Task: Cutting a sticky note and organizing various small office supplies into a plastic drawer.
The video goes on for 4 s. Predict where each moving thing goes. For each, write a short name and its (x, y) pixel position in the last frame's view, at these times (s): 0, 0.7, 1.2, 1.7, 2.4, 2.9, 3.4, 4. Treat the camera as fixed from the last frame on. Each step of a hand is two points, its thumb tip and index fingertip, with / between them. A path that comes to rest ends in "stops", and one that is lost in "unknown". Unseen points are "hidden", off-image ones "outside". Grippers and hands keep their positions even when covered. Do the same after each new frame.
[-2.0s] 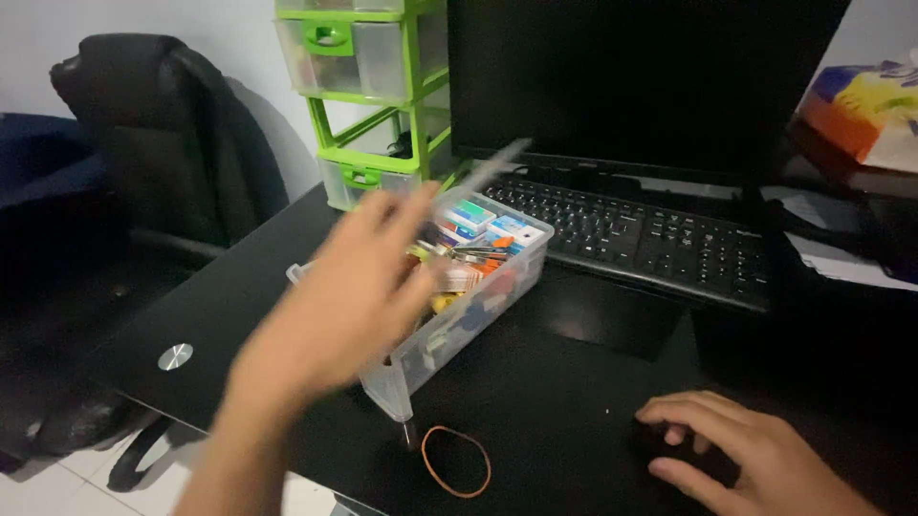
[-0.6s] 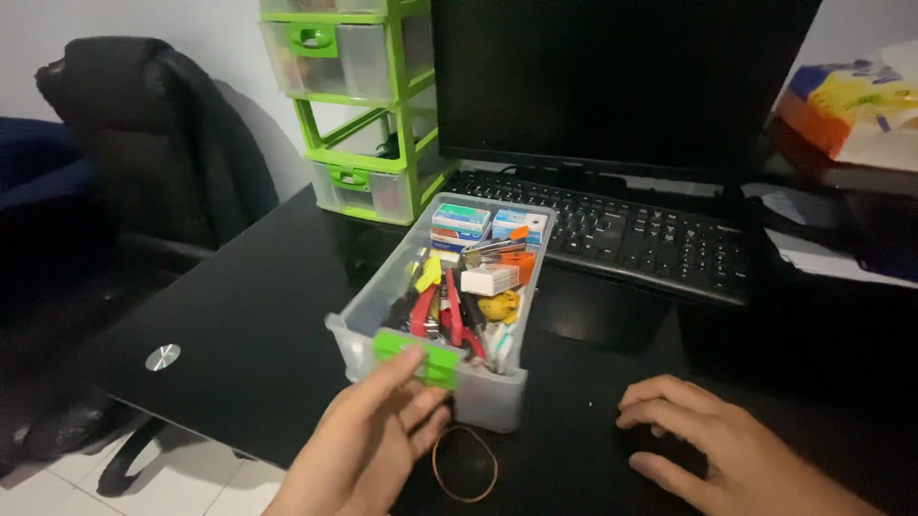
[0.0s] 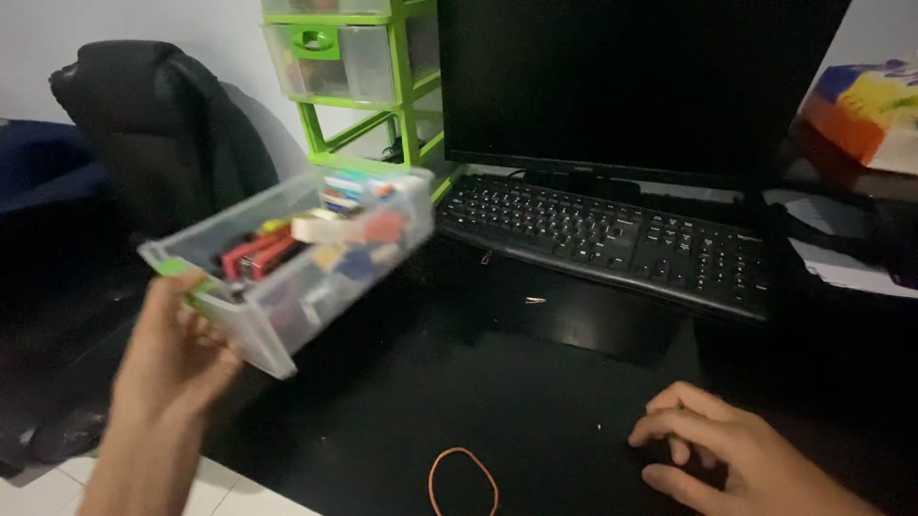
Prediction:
clear drawer of colorful stationery: (298, 261) (266, 181) (284, 174) (357, 145) stops
clear drawer of dark odds and ends: (382, 190) (382, 190) (382, 190) (382, 190) (384, 197) (359, 241) (322, 278) (438, 357)
left hand: (188, 281)/(200, 286) (153, 157)/(157, 182) (191, 171)/(193, 187) (319, 151)/(326, 148) (336, 184)/(345, 192) (265, 234)/(300, 255) (276, 299)/(290, 314) (334, 365)/(358, 385)
right hand: (651, 487)/(633, 450) (651, 479)/(637, 446) (644, 475)/(632, 443) (639, 479)/(627, 445) (641, 474)/(622, 442) (641, 479)/(623, 448) outside/(536, 514) outside

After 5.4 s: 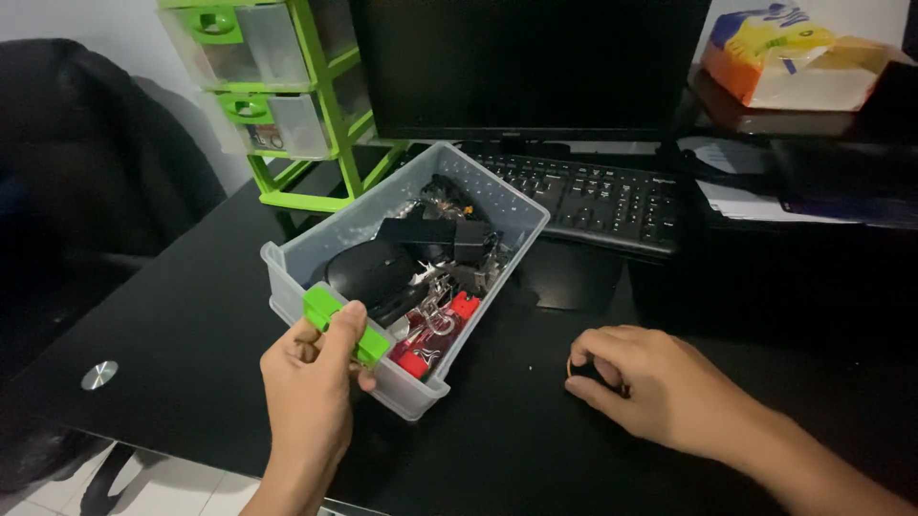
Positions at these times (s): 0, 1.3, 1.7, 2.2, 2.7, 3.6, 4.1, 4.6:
clear drawer of dark odds and ends: (409, 275) (516, 377) (526, 379) (537, 372) (540, 352) (568, 365) stops
orange rubber band: (571, 368) (652, 454) stops
flat black rectangular case: (433, 236) (538, 301) (754, 252) (742, 311) (750, 327) (769, 366) (769, 366) hidden
black wireless mouse: (369, 272) (369, 272) (369, 272) (369, 272) (369, 272) (369, 272) (512, 331) (604, 289)
left hand: (352, 309)/(361, 326) (394, 341)/(408, 379) (394, 345)/(419, 373) (400, 326)/(429, 362) (394, 334)/(419, 381) (462, 394)/(458, 357) (502, 359)/(541, 312) (584, 249)/(562, 243)
right hand: (567, 395)/(574, 368) (542, 319)/(539, 261) (745, 259)/(756, 211) (721, 328)/(732, 279) (694, 349)/(710, 287) (706, 476)/(721, 438) (755, 439)/(756, 426) (579, 316)/(591, 228)

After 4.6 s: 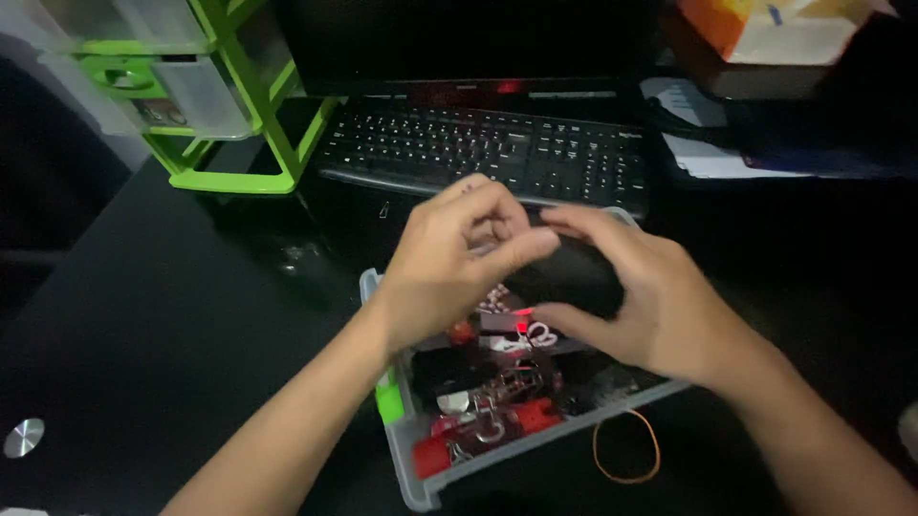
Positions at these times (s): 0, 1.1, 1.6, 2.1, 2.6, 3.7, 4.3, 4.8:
black wireless mouse: (567, 277) (712, 186) (683, 209) (677, 220) (689, 223) (690, 235) (700, 237) (698, 236)
left hand: (543, 238)/(516, 228) (513, 334)/(535, 303) (579, 334)/(601, 153) (574, 328)/(631, 177) (566, 319)/(632, 188) (564, 327)/(635, 199) (557, 342)/(635, 211) (554, 341)/(632, 210)
right hand: (540, 313)/(549, 208) (679, 215)/(711, 183) (758, 145)/(659, 125) (694, 258)/(655, 129) (694, 270)/(676, 121) (673, 292)/(682, 128) (694, 303)/(684, 131) (719, 300)/(677, 134)

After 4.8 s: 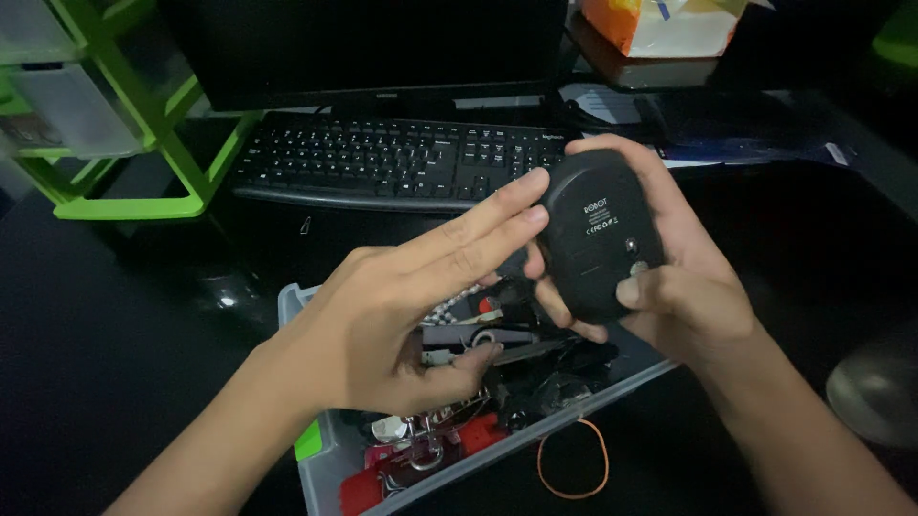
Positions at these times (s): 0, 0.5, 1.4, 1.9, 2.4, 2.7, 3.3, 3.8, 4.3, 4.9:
black wireless mouse: (601, 236) (607, 237) (662, 191) (645, 232) hidden hidden hidden hidden hidden hidden
bunch of red tube, scissors and white beads: (445, 430) (445, 430) (445, 430) (445, 430) (445, 430) (411, 440) (405, 410) (411, 406) (419, 331) (453, 332)
bundled silver cord: (426, 427) (426, 427) (426, 427) (426, 427) (426, 427) (426, 427) (419, 388) (419, 404) (454, 286) (452, 264)
left hand: (482, 355)/(538, 216) (483, 353)/(538, 211) (440, 293)/(460, 219) (417, 299)/(458, 222) (437, 309)/(465, 239) (430, 327)/(461, 247) (432, 309)/(465, 238) (425, 272)/(456, 243) (430, 312)/(456, 261) (430, 281)/(434, 256)
right hand: (627, 297)/(576, 143) (628, 302)/(579, 135) (665, 193)/(659, 163) (645, 264)/(648, 207) (454, 421)/(421, 347) (484, 441)/(424, 366) (490, 438)/(464, 402) (488, 431)/(506, 388) (500, 371)/(506, 353) (494, 346)/(500, 338)

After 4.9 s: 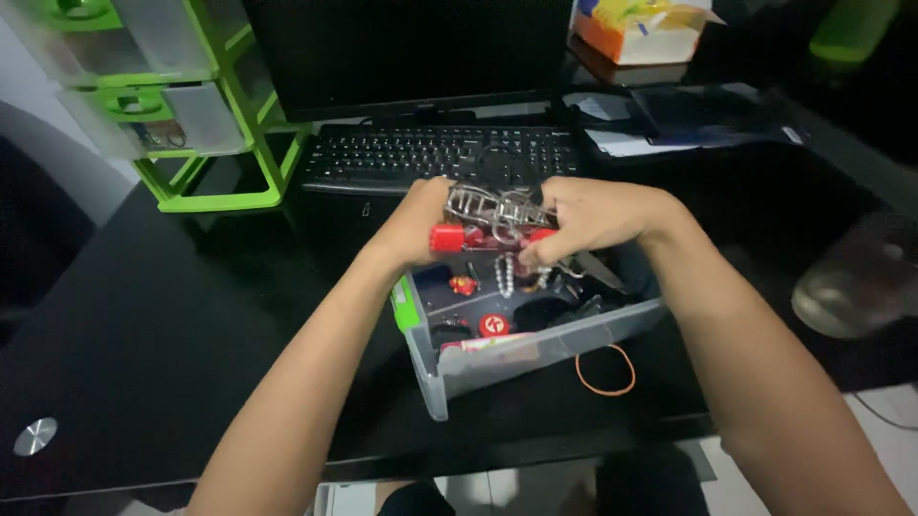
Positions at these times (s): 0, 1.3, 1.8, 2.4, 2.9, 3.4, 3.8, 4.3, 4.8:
bunch of red tube, scissors and white beads: (509, 234) (534, 158) (507, 216) (478, 278) (484, 221) (555, 119) (707, 20) (749, 80) (642, 221)
bundled silver cord: (496, 209) hidden outside outside (320, 372) (284, 359) stops
left hand: (475, 232)/(476, 214) (485, 217)/(498, 198) (447, 250)/(454, 247) outside (295, 426)/(295, 411) (273, 393)/(262, 385) (282, 383)/(246, 354) (404, 409)/(398, 357) (412, 414)/(406, 356)
right hand: (530, 268)/(533, 267) (520, 184)/(522, 196) unknown

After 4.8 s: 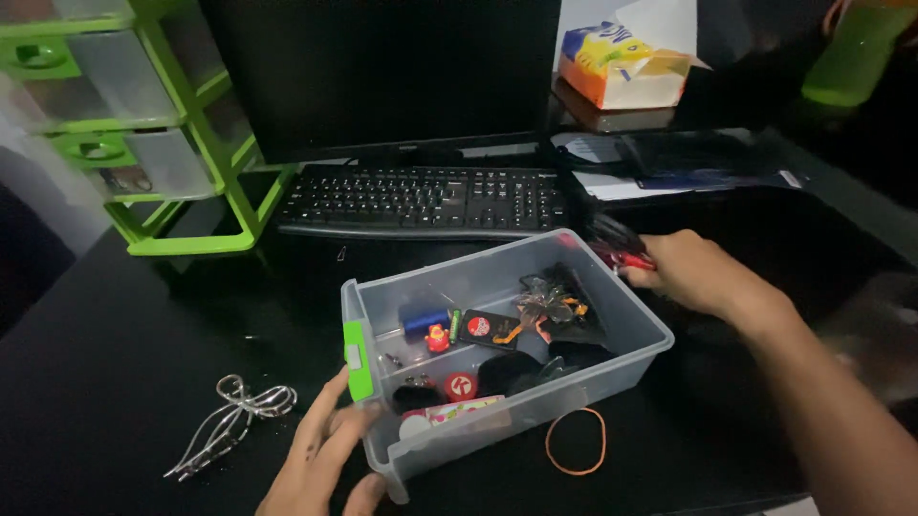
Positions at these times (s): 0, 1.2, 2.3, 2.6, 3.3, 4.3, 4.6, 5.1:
bunch of red tube, scissors and white beads: (624, 255) (609, 263) (598, 266) hidden hidden (644, 269) stops
orange strap with clear plastic bundle: (545, 310) (545, 310) (545, 310) (545, 310) (524, 316) (633, 152) (669, 199) (625, 251)
black tag with red round logo: (488, 328) (488, 328) (488, 328) (488, 328) hidden (500, 311) (508, 314) (498, 312)
left hand: (381, 469)/(376, 404) (391, 486)/(378, 395) unknown
right hand: (626, 271)/(644, 261) (628, 284)/(646, 279) (617, 275)/(615, 252) (565, 263)/(561, 245) (552, 342)/(549, 307) (644, 126)/(628, 94) (667, 175)/(684, 139) (612, 272)/(623, 225)

